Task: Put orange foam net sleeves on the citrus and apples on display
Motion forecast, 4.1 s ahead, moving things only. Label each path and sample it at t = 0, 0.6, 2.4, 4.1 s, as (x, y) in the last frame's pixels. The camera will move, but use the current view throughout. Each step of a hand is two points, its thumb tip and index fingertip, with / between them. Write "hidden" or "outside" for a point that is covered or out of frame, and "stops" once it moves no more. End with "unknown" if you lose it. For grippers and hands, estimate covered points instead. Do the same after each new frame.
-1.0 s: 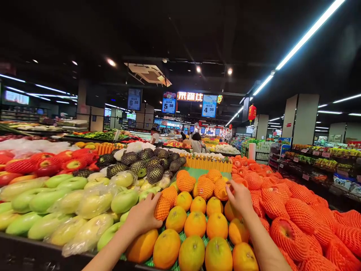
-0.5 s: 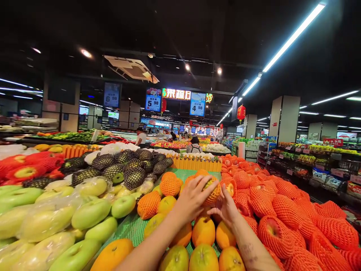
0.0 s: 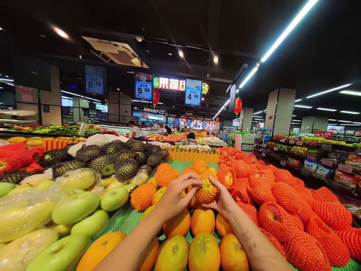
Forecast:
yellow-green citrus fruit: (206, 190) (202, 189) (165, 157) (133, 218)
orange foam net sleeve: (206, 193) (203, 201) (208, 195) (211, 193)
left hand: (196, 187)/(203, 188) (197, 199)/(200, 178) (163, 160)/(161, 158) (132, 232)/(134, 211)
right hand: (207, 179)/(202, 185) (207, 180)/(206, 179) (212, 176)/(208, 184) (214, 177)/(211, 185)

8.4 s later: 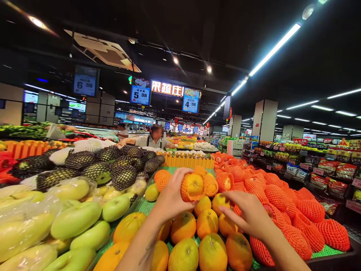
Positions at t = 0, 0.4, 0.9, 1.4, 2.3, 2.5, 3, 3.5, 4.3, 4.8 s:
orange citrus fruit: (193, 185) (199, 203) (199, 203) (201, 202) (212, 188) (211, 187) (207, 190) (214, 186) (205, 200) (204, 197)
orange foam net sleeve: (191, 189) (196, 205) (195, 204) (196, 204) (206, 187) (205, 186) (202, 190) (192, 184) (202, 180) (212, 177)
left hand: (195, 199)/(194, 173) (194, 224)/(204, 191) (195, 223)/(201, 189) (192, 219)/(202, 183) (197, 189)/(198, 176) (196, 188)/(197, 176) (204, 192)/(201, 176) (186, 177)/(189, 174) (205, 219)/(210, 185) (207, 213)/(208, 182)
right hand: (217, 200)/(220, 191) (207, 193)/(206, 196) (201, 210)/(201, 192) (201, 220)/(200, 186) (208, 195)/(211, 178) (210, 192)/(211, 179) (206, 204)/(211, 173) (215, 187)/(215, 172) (214, 183)/(207, 177) (222, 177)/(214, 178)

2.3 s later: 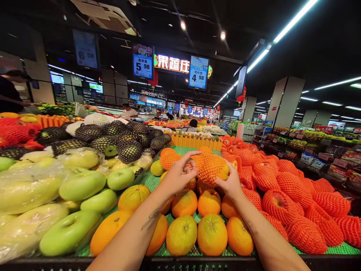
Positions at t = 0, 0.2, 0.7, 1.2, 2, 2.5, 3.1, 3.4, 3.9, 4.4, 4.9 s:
orange citrus fruit: (215, 170) (215, 169) (209, 172) (218, 168) (207, 182) (206, 179) (151, 160) (154, 163) (159, 167) (155, 166) (155, 167)
orange foam net sleeve: (210, 169) (209, 168) (205, 171) (194, 164) (205, 160) (217, 159) (219, 164) stops
left hand: (198, 170)/(201, 156) (197, 168)/(200, 156) (205, 173)/(204, 157) (187, 156)/(192, 153) (206, 201)/(213, 167) (208, 195)/(212, 164) (163, 152)/(149, 155) unknown
right hand: (211, 177)/(216, 160) (213, 174)/(216, 160) (208, 186)/(216, 154) (219, 169)/(221, 154) (218, 166)/(212, 158) (228, 160)/(220, 160) (232, 159)/(227, 160) (233, 159)/(226, 159) (231, 160)/(225, 160) stops

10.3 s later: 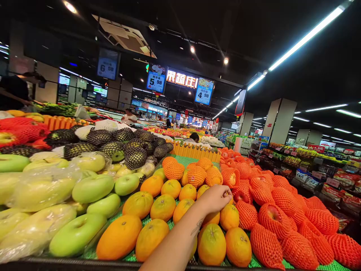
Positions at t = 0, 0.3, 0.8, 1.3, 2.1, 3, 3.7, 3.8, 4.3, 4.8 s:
orange citrus fruit: (174, 170) (174, 170) (174, 170) (176, 170) (194, 154) (180, 171) hidden hidden hidden hidden
orange foam net sleeve: (174, 170) (174, 170) (174, 170) (176, 170) (216, 176) hidden hidden hidden hidden hidden
left hand: (230, 197)/(231, 200) (229, 208)/(224, 211) (231, 224)/(226, 213) (181, 183)/(183, 165) (199, 151)/(192, 148) (179, 170)/(177, 170) (172, 180)/(184, 167) (173, 177)/(184, 166) (170, 176)/(181, 162) unknown

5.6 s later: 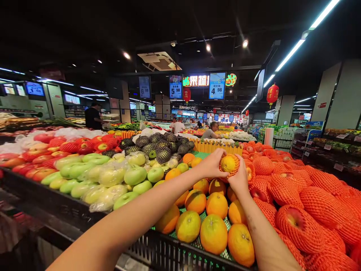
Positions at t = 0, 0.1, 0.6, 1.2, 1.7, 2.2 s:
yellow-orange citrus fruit: (228, 163) (229, 161) (194, 157) (196, 164) (191, 168) (192, 168)
orange foam net sleeve: (230, 167) (230, 165) (226, 173) stops
left hand: (228, 174)/(226, 159) (232, 172)/(225, 159) (197, 154)/(193, 155) (196, 167)/(194, 159) (194, 171)/(193, 163) (194, 168)/(193, 164)
right hand: (225, 171)/(235, 156) (224, 171)/(235, 153) (235, 175)/(227, 163) (233, 176)/(225, 165) stops

